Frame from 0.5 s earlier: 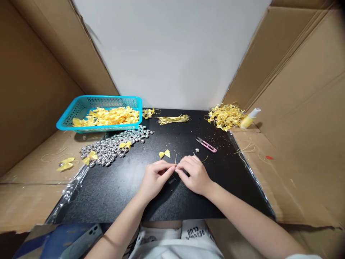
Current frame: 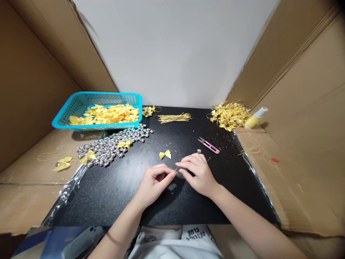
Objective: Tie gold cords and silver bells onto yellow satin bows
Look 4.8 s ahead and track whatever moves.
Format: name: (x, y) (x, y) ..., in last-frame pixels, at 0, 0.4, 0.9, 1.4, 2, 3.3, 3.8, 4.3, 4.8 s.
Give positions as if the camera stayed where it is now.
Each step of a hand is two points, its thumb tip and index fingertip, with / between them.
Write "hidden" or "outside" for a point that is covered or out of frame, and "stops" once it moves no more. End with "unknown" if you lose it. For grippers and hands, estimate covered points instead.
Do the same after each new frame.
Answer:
left hand: (176, 174)/(176, 179) (174, 173)/(175, 179) (176, 174)/(181, 173) (178, 177)/(181, 178) (177, 172)/(177, 177) (178, 173)/(175, 181) (174, 172)/(174, 181) (168, 169)/(166, 179) (170, 171)/(167, 181)
right hand: (181, 169)/(176, 166) (179, 170)/(179, 175) (181, 172)/(181, 178) (182, 172)/(183, 177) (176, 173)/(178, 171) (178, 172)/(180, 171) (180, 172)/(182, 171) (186, 167)/(186, 165) (179, 176)/(174, 163)

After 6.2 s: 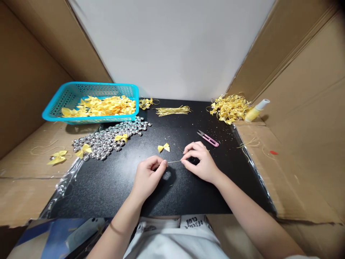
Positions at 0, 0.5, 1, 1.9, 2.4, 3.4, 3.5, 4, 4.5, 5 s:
left hand: (165, 162)/(164, 171) (164, 161)/(162, 170) (162, 161)/(161, 170) (166, 160)/(166, 152) (176, 165)/(176, 173) (175, 167)/(177, 169) (175, 167)/(177, 171) (175, 165)/(178, 165) (174, 164)/(178, 164) (175, 166)/(177, 168)

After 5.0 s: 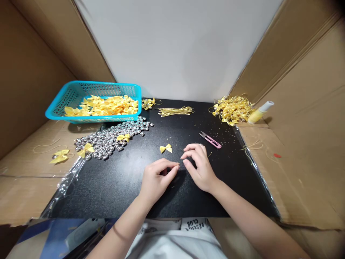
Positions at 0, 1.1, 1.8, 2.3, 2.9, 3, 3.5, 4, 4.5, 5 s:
right hand: (185, 161)/(182, 161) (179, 165)/(183, 168) (181, 164)/(183, 164) (184, 165)/(186, 165) (180, 166)/(181, 167) (180, 165)/(181, 167) (185, 164)/(186, 161) (179, 165)/(183, 162) stops

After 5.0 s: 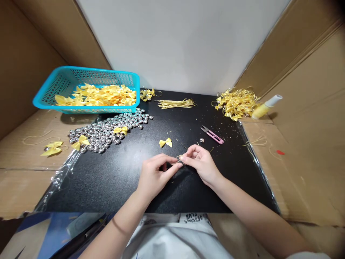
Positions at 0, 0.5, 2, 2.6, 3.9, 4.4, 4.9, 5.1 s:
left hand: (179, 165)/(177, 165) (167, 153)/(168, 154) (176, 164)/(175, 167) (176, 164)/(175, 168) (176, 163)/(165, 160) (179, 162)/(167, 158) (178, 161)/(169, 157) (179, 163)/(171, 159)
right hand: (180, 159)/(189, 156) (181, 157)/(191, 155) (178, 159)/(184, 158) (181, 159)/(183, 160) (181, 158)/(183, 159) (180, 159)/(184, 159) (181, 159)/(182, 160) (182, 159)/(182, 160)

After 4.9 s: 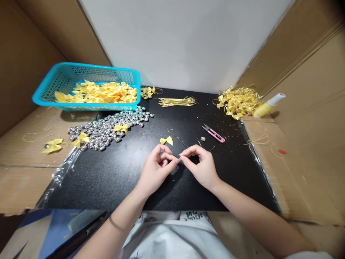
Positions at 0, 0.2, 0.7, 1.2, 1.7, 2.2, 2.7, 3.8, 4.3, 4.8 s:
left hand: (179, 159)/(170, 155) (180, 161)/(171, 157) (182, 163)/(173, 159) (182, 164)/(178, 158) (178, 159)/(177, 164) (180, 164)/(179, 168) (181, 167)/(180, 171) (177, 159)/(177, 164) (177, 160)/(176, 161) (171, 154)/(170, 158)
right hand: (182, 158)/(183, 158) (183, 158)/(183, 158) (183, 158)/(183, 157) (184, 154)/(187, 154) (184, 153)/(189, 152) (184, 152)/(190, 152) (183, 154)/(189, 152) (184, 153)/(191, 151) (182, 154)/(189, 152) (182, 154)/(189, 153)

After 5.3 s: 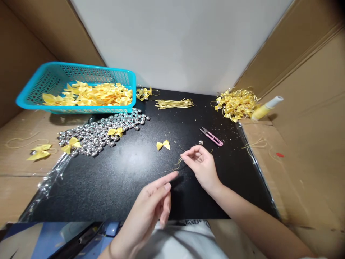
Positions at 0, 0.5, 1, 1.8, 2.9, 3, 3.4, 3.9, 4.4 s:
left hand: (172, 181)/(177, 173) (178, 169)/(177, 162) (179, 163)/(181, 169) (182, 164)/(182, 168) (181, 164)/(183, 170) (181, 164)/(182, 172) (182, 165)/(183, 174) (182, 165)/(183, 172) (181, 165)/(182, 175)
right hand: (182, 156)/(189, 155) (182, 157)/(189, 156) (181, 159)/(187, 157) (180, 159)/(187, 157) (179, 159)/(186, 159) (179, 160)/(186, 158) (180, 161)/(184, 161) (185, 165)/(185, 168) (183, 164)/(182, 166)

